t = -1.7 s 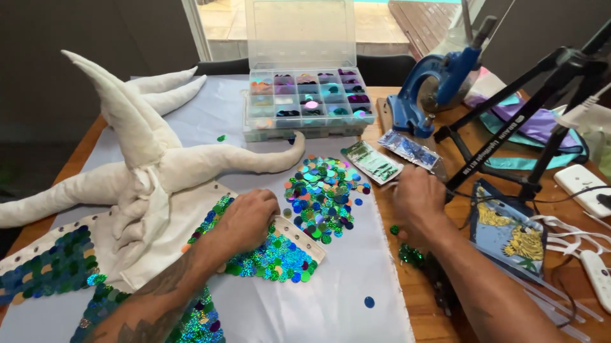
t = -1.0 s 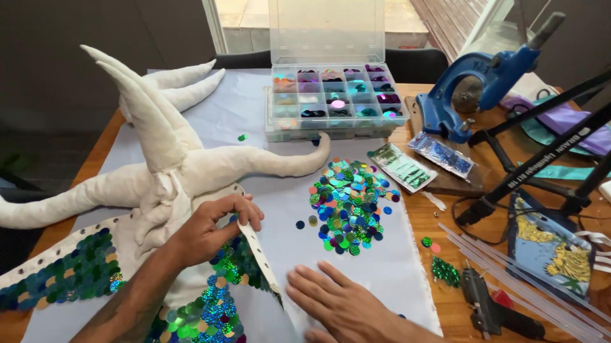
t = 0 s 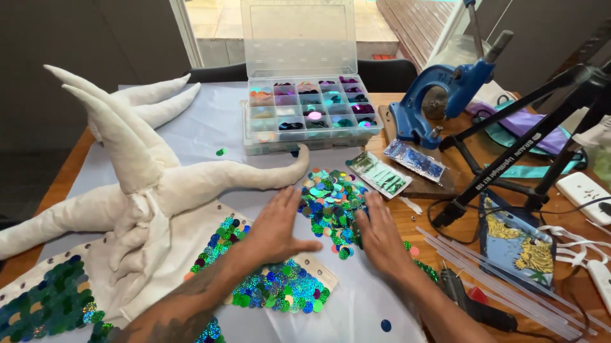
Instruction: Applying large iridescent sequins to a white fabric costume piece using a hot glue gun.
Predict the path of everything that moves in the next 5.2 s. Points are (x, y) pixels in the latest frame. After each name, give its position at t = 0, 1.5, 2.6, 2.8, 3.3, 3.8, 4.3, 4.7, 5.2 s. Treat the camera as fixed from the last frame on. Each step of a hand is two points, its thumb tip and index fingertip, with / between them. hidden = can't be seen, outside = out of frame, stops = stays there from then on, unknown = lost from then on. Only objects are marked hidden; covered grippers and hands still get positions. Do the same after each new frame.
white horned costume piece with sequins: (158, 238) (158, 238) (158, 238) (158, 238) (159, 236) (166, 229) stops
pile of loose iridescent sequins: (332, 205) (333, 205) (329, 204) (325, 204) (322, 200) (319, 203) (312, 197) (310, 193) (307, 196)
left hand: (318, 246)/(300, 189) (306, 205)/(308, 181) (284, 170)/(302, 171) (284, 165)/(298, 167) (280, 191)/(281, 163) (278, 168)/(274, 137) (277, 163)/(271, 131) (275, 163)/(270, 131) (272, 158)/(264, 125)
right hand: (360, 214)/(366, 194) (371, 189)/(353, 185) (371, 171)/(351, 178) (368, 172)/(345, 179) (301, 229)/(311, 182) (298, 192)/(311, 193) (330, 153)/(321, 167) (288, 208)/(290, 185) (307, 172)/(309, 178)

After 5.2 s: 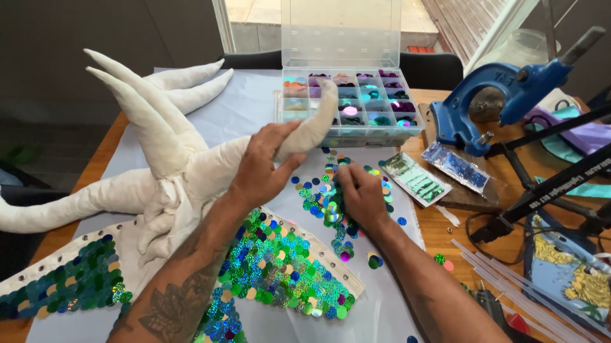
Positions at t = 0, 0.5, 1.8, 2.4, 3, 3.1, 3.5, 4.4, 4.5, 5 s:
pile of loose iridescent sequins: (339, 202) (349, 188) (340, 206) (350, 214) stops
left hand: (304, 158)/(298, 121) (283, 140)/(274, 102) (319, 181)/(320, 155) (346, 198)/(348, 189) (353, 188)/(354, 174) (349, 192)/(351, 178) (337, 227)/(334, 206) (395, 232)/(391, 194) (397, 224)/(394, 201) (355, 213)/(356, 202)
right hand: (338, 173)/(338, 178) (273, 178)/(268, 160) (351, 208)/(342, 194) (371, 188)/(369, 171) (374, 196)/(372, 185) (371, 203)/(367, 195) (345, 227)/(347, 218) (403, 199)/(399, 203) (407, 204)/(403, 208) (470, 239)/(456, 243)

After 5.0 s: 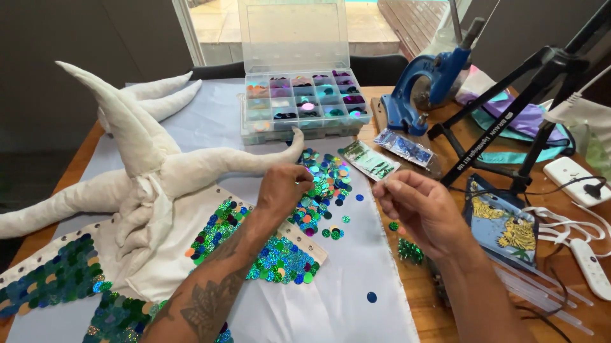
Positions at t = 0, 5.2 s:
left hand: (312, 185)/(313, 176) outside

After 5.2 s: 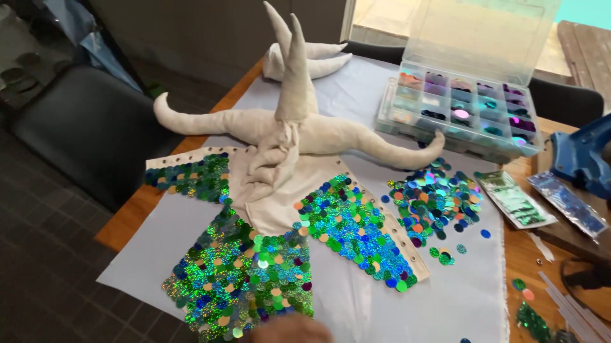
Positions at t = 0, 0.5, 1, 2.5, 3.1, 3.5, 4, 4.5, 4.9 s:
black hot glue gun: (565, 337) hidden hidden hidden outside outside (462, 306) (317, 217) (314, 216)
dark green sequin: hidden hidden hidden hidden (452, 269) (392, 240) (307, 199) (282, 221) (283, 220)
left hand: outside/(302, 324) (239, 223)/(220, 208) (261, 243)/(267, 226) (412, 241)/(418, 239) (441, 270)/(451, 269) (450, 264)/(446, 262) (306, 197)/(307, 192) (278, 219)/(276, 217) (278, 218)/(276, 217)

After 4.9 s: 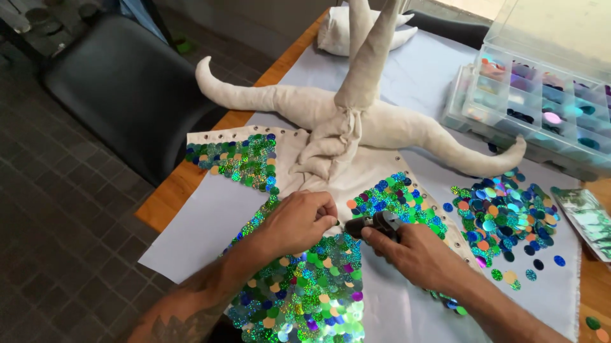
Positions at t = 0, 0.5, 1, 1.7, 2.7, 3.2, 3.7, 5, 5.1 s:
black hot glue gun: (380, 227) (379, 227) (378, 229) (375, 226) (438, 252) (447, 258) (442, 265) (506, 299) (512, 306)
dark green sequin: (337, 223) (338, 223) (337, 220) (337, 220) (342, 229) (341, 229) (342, 232) stops
left hand: (332, 221)/(328, 218) (333, 220)/(330, 216) (333, 218)/(329, 215) (332, 218)/(329, 215) (340, 227)/(335, 224) (337, 225)/(337, 221) (338, 228)/(333, 225) (318, 245)/(341, 235) (318, 246)/(342, 234)
right hand: (368, 234)/(383, 257) (368, 233)/(389, 261) (364, 237)/(390, 263) (361, 235)/(395, 267) (433, 245)/(420, 281) (439, 254)/(429, 287) (435, 262)/(426, 297) (517, 302)/(483, 291) (524, 312)/(488, 302)

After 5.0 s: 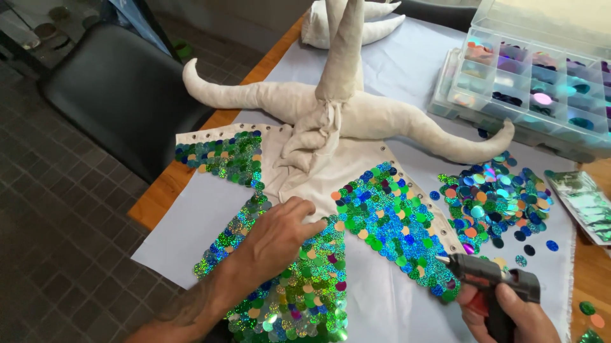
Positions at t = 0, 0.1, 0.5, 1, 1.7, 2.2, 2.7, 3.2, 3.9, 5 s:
black hot glue gun: (496, 284) (504, 291) (560, 310) outside outside outside outside (548, 316) (352, 225) (348, 220)
dark blue-purple sequin: hidden hidden hidden hidden hidden hidden hidden (449, 210) (305, 221) (307, 219)
left hand: (299, 234)/(322, 223) (300, 235)/(322, 222) (303, 231)/(326, 220) (456, 249)/(452, 243) (487, 283)/(488, 277) (467, 262)/(470, 252) (480, 253)/(476, 256) (430, 227)/(436, 213) (298, 222)/(297, 219) (301, 218)/(297, 219)
right hand: (506, 286)/(474, 276) (515, 296)/(480, 288) (583, 323)/(519, 307) outside/(589, 342) outside/(590, 342) outside outside (552, 324)/(507, 310) (340, 234)/(360, 253) (333, 232)/(366, 250)

